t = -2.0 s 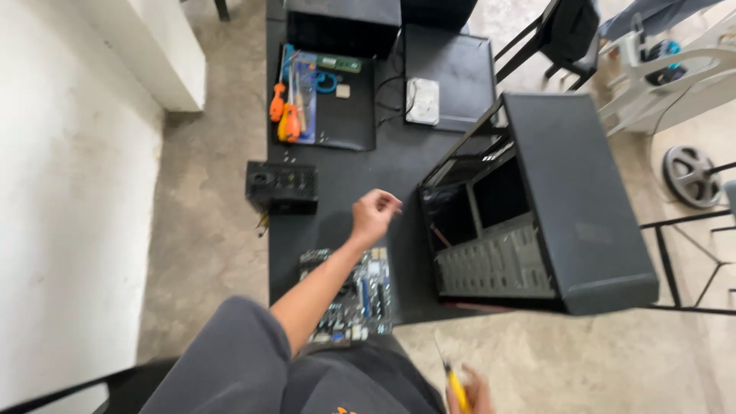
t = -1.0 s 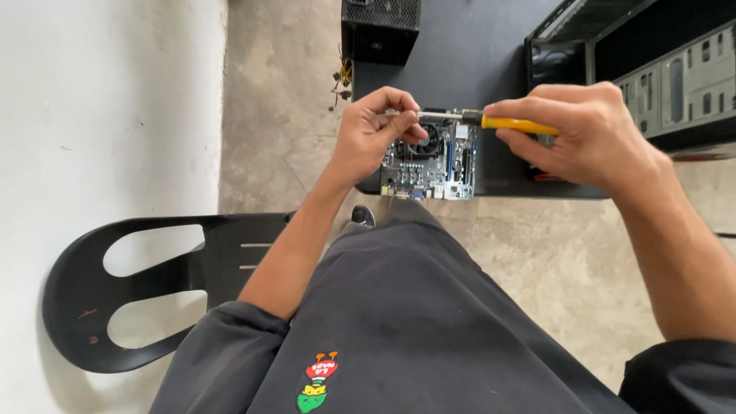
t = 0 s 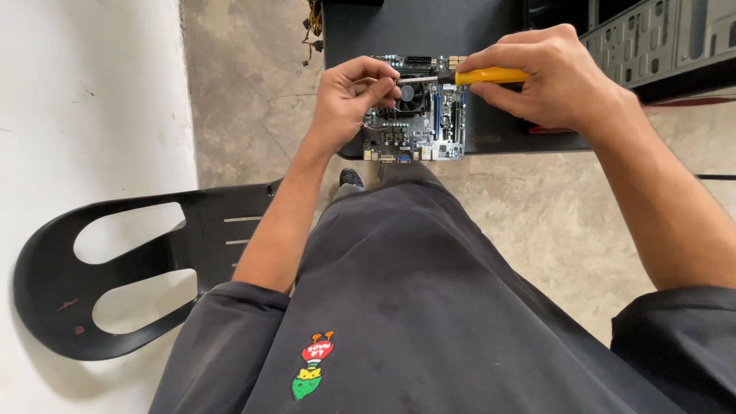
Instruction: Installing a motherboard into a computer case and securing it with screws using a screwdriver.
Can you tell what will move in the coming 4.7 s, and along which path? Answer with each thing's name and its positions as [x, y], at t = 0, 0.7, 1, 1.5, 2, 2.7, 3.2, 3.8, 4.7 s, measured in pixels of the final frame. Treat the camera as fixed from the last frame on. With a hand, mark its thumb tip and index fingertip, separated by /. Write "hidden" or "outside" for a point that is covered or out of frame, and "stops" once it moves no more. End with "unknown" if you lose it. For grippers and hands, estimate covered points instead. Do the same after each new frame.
yellow-handled screwdriver: [466, 77] [438, 82] [412, 67] [384, 92] [382, 89] [379, 84] [378, 83] [386, 92] hidden
left hand: [395, 81]/[397, 79] [393, 95]/[394, 88] [388, 90]/[391, 82] [372, 102]/[380, 87] [372, 102]/[379, 104] [374, 105]/[375, 106] [375, 105]/[376, 108] [374, 105]/[376, 111] [371, 107]/[376, 100]
right hand: [473, 82]/[462, 67] [443, 91]/[437, 69] [411, 75]/[417, 58] [390, 82]/[392, 80] [386, 86]/[388, 82] [419, 112]/[397, 56] [410, 113]/[401, 73] [387, 84]/[388, 85] [389, 82]/[395, 81]

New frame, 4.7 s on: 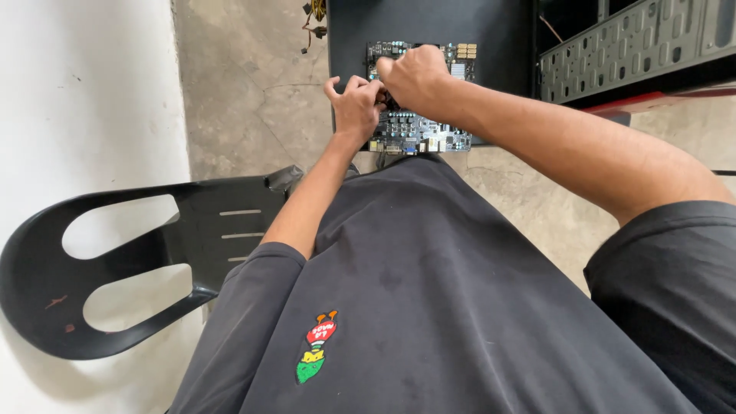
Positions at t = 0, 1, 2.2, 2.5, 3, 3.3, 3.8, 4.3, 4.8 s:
left hand: [375, 101]/[380, 94] [376, 104]/[375, 102] [387, 106]/[381, 108] [387, 108]/[379, 108] [386, 104]/[380, 104] [390, 93]/[391, 81] [386, 98]/[389, 77] [388, 102]/[396, 93] [400, 101]/[395, 82]
right hand: [396, 75]/[402, 74] [389, 96]/[384, 80] [376, 86]/[377, 87] [376, 89]/[379, 89] [379, 86]/[383, 89] [382, 78]/[383, 79] outside [417, 91]/[396, 72] [392, 94]/[394, 76]

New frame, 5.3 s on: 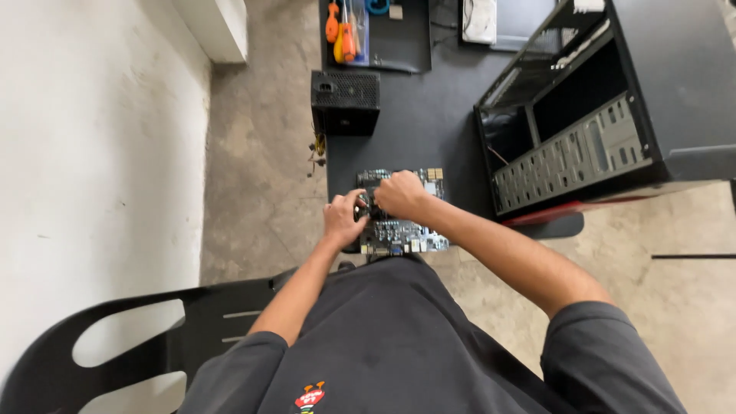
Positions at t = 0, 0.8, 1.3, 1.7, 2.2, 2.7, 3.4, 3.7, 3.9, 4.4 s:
yellow-handled screwdriver: hidden hidden hidden hidden [426, 187] [414, 194] [412, 194] [417, 194] [438, 189] [463, 179]
left hand: [371, 222]/[367, 195] [371, 221]/[366, 206] [369, 217]/[366, 215] [372, 218]/[370, 212] [401, 228]/[392, 179] [391, 219]/[391, 187] [391, 217]/[389, 187] [393, 219]/[387, 182] [398, 225]/[387, 177] [429, 201]/[421, 157]
right hand: [379, 205]/[385, 200] [376, 203]/[383, 204] [370, 200]/[374, 202] [378, 190]/[379, 190] [423, 209]/[422, 191] [418, 218]/[419, 196] [409, 219]/[415, 191] [414, 222]/[415, 185] [432, 206]/[435, 187] [456, 183]/[459, 182]

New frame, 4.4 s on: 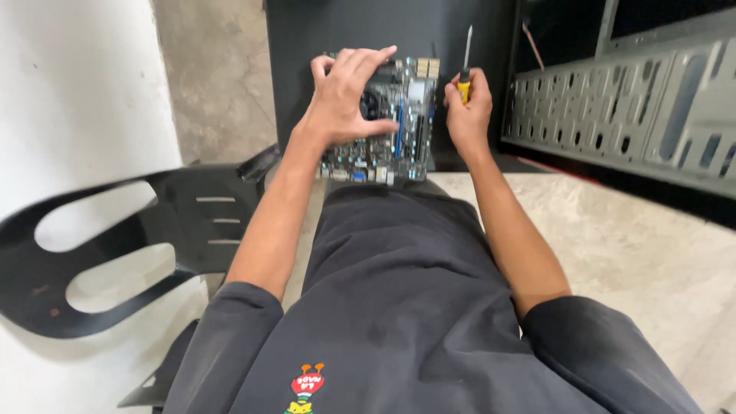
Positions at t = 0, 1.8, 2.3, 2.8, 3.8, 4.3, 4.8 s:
yellow-handled screwdriver: [463, 83] [473, 82] [474, 86] [459, 79] [446, 139] [428, 137] [430, 127]
small metal screw: hidden hidden hidden hidden [416, 78] [405, 86] [403, 101]
right hand: [452, 88]/[455, 88] [457, 81]/[457, 83] [457, 84]/[457, 85] [463, 81]/[449, 64] [443, 140]/[448, 128] [426, 140]/[432, 132] [428, 129]/[432, 121]

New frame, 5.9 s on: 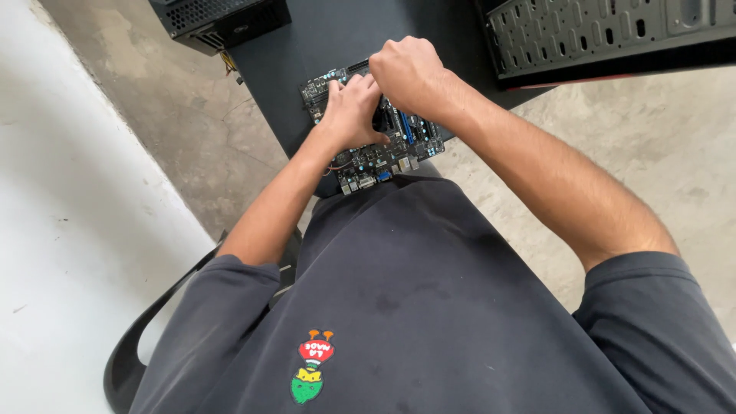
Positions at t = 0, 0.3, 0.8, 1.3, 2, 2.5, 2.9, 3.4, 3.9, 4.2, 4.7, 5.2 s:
left hand: [387, 144]/[383, 89] [388, 132]/[380, 94] [387, 132]/[381, 104] [386, 120]/[380, 94] [385, 121]/[378, 99] [383, 120]/[378, 82] [383, 126]/[374, 95] [384, 116]/[374, 95] [390, 121]/[373, 93] [392, 123]/[372, 94] [390, 120]/[374, 104] [390, 122]/[372, 98]
right hand: [407, 83]/[396, 88] [390, 75]/[396, 84] [376, 87]/[383, 101] [369, 90]/[372, 91] [375, 80]/[375, 80] [384, 60]/[387, 73] [377, 66]/[383, 76] [369, 70]/[379, 74] [372, 69]/[375, 76] [389, 75]/[395, 87] [381, 74]/[380, 83] [386, 74]/[395, 88]

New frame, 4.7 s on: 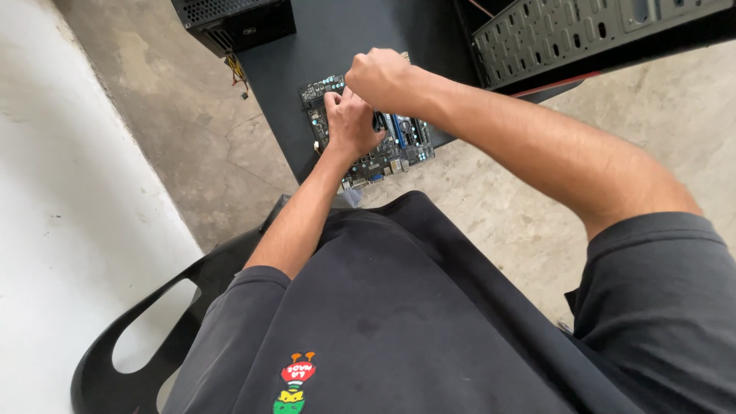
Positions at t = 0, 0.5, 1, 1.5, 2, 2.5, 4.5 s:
left hand: [382, 131]/[367, 115] [382, 133]/[365, 109] [381, 135]/[370, 107] [380, 131]/[364, 105] [377, 132]/[367, 107] [377, 133]/[367, 93] unknown
right hand: [374, 86]/[373, 94] [378, 85]/[386, 98] [368, 90]/[374, 98] [374, 86]/[373, 90] [370, 86]/[378, 97] [378, 79]/[382, 89] [465, 220]/[460, 216]

